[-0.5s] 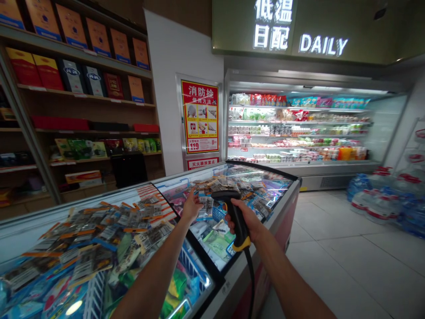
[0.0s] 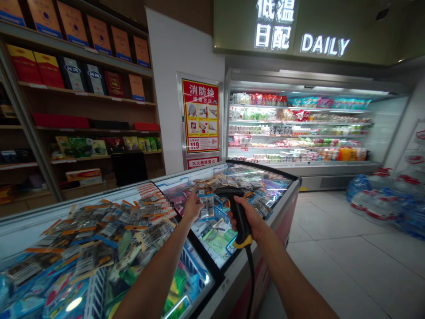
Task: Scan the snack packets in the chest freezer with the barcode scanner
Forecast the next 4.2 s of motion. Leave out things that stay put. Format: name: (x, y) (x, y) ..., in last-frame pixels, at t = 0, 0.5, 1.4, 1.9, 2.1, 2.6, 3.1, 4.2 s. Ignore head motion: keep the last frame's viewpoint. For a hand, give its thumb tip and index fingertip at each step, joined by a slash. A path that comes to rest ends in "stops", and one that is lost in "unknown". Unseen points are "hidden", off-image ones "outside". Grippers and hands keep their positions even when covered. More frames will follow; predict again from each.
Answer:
black and yellow barcode scanner: (239, 215) (242, 218) (232, 214) (237, 215) (240, 214) (251, 211) (257, 214) (238, 212)
blue-edged snack packet: (207, 206) (205, 201) (154, 213) (155, 215) hidden hidden hidden hidden
orange-edged snack packet: hidden hidden hidden hidden hidden hidden (215, 190) (203, 200)
left hand: (204, 205)/(198, 187) (203, 202)/(195, 184) (147, 209)/(149, 197) (172, 221)/(174, 216) (160, 219)/(161, 220) (189, 203)/(190, 203) (222, 194)/(221, 191) (199, 211)/(198, 204)
right hand: (234, 197)/(228, 204) (237, 199)/(231, 208) (227, 199)/(222, 206) (233, 201)/(229, 207) (237, 200)/(233, 207) (248, 198)/(244, 204) (254, 200)/(250, 206) (236, 197)/(230, 203)

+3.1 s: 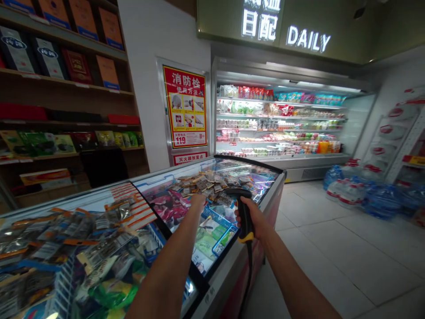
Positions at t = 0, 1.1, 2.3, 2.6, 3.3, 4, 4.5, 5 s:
black and yellow barcode scanner: (244, 213) (223, 214) (216, 212) (216, 212) (232, 211) (219, 221) (219, 218) (211, 219)
orange-edged snack packet: (201, 189) (187, 201) (134, 213) (119, 216) (124, 221) (124, 221) (124, 221) hidden
tan-edged snack packet: hidden hidden hidden hidden (194, 198) (182, 191) (164, 198) (110, 214)
left hand: (209, 193)/(207, 189) (182, 213)/(180, 205) unknown
right hand: (241, 198)/(237, 204) (221, 196)/(215, 204) (213, 196)/(207, 205) (214, 197)/(208, 204) (229, 196)/(225, 204) (214, 202)/(208, 212) (215, 200)/(210, 209) (207, 202)/(203, 210)

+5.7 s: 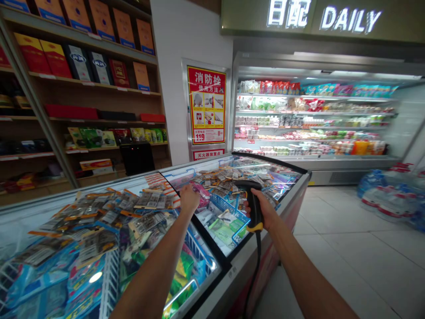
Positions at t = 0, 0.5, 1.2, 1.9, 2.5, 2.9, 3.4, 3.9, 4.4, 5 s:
black and yellow barcode scanner: (253, 204) (264, 204) (254, 207) (245, 207) (231, 211) (234, 210) (232, 211) (231, 211) (231, 209) (219, 211)
blue-edged snack packet: hidden hidden (204, 194) (210, 192) (199, 193) (200, 188) (194, 187) (184, 191) (172, 195) (113, 214)
left hand: (195, 192)/(194, 186) (227, 195)/(216, 189) (203, 195)/(199, 189) (206, 196)/(205, 193) (195, 199)/(193, 190) (195, 201)/(193, 185) (189, 199)/(189, 186) unknown
right hand: (250, 190)/(246, 196) (261, 190)/(257, 196) (251, 192)/(247, 198) (242, 191)/(237, 198) (228, 195)/(223, 203) (229, 193)/(224, 201) (227, 194)/(223, 202) (226, 195)/(221, 202) (226, 194)/(223, 201) (213, 200)/(211, 201)

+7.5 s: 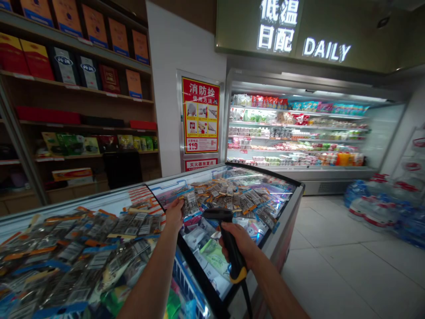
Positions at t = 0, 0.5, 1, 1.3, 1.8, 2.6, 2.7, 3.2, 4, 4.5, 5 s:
black and yellow barcode scanner: (230, 242) (227, 232) (223, 224) (227, 223) (243, 217) (266, 219) (268, 221) (263, 216) (224, 213) (234, 216) (226, 220)
blue-edged snack packet: (190, 205) (189, 205) (165, 214) (149, 220) (152, 224) hidden hidden hidden hidden hidden hidden
tan-edged snack packet: hidden hidden hidden hidden hidden hidden (225, 200) (229, 203) (205, 202) (205, 205) (171, 204)
left hand: (185, 200)/(184, 197) (184, 200)/(182, 195) (159, 204)/(157, 196) (142, 210)/(143, 200) (167, 222)/(170, 217) (226, 208)/(222, 204) (233, 205)/(226, 205) (231, 211)/(228, 209) (206, 212)/(205, 207) (204, 213)/(204, 208) (165, 210)/(164, 206)
right hand: (221, 222)/(218, 230) (222, 214)/(218, 221) (219, 207)/(217, 214) (222, 207)/(221, 214) (239, 203)/(236, 209) (262, 206)/(261, 212) (265, 206)/(263, 212) (259, 201)/(256, 208) (222, 197)/(216, 204) (231, 200)/(226, 207) (223, 203)/(219, 211)

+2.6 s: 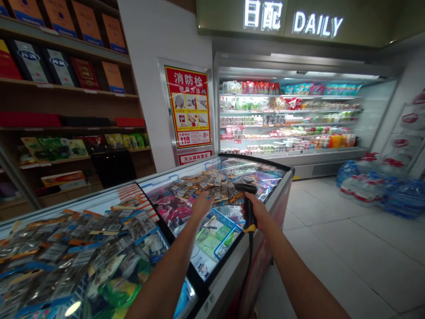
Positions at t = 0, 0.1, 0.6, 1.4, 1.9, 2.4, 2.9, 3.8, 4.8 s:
black and yellow barcode scanner: (248, 206) (251, 207) (246, 203) (206, 203) (216, 205) (208, 209) (210, 208) (216, 207) (214, 202)
tan-edged snack packet: hidden (213, 191) (217, 193) (193, 194) (193, 198) (158, 199) (131, 211) hidden hidden
left hand: (213, 198)/(210, 195) (220, 195)/(214, 195) (219, 201)/(216, 199) (195, 204)/(193, 200) (192, 205)/(192, 200) (152, 206)/(151, 202) (140, 210)/(141, 208) (145, 212)/(145, 213) (184, 205)/(185, 202)
right hand: (245, 193)/(244, 199) (248, 193)/(247, 199) (242, 189)/(240, 196) (204, 188)/(199, 195) (212, 190)/(207, 197) (205, 194)/(201, 202) (206, 194)/(202, 200) (212, 194)/(210, 201) (213, 187)/(208, 193)

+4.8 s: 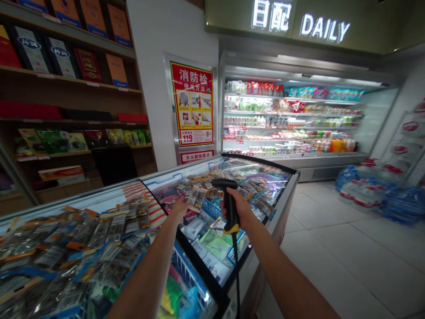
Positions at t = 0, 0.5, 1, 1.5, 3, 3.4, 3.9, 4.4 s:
tan-edged snack packet: (196, 198) (194, 194) (194, 196) (194, 196) (153, 215) stops
left hand: (192, 205)/(193, 202) (191, 207)/(190, 202) (190, 208)/(191, 203) (190, 207)/(190, 202) (192, 195)/(186, 195) (193, 201)/(193, 198) (198, 205)/(199, 202) (185, 206)/(188, 202)
right hand: (228, 188)/(223, 195) (222, 187)/(217, 195) (219, 191)/(214, 198) (220, 192)/(214, 199) (226, 191)/(223, 198) (225, 192)/(221, 198) stops

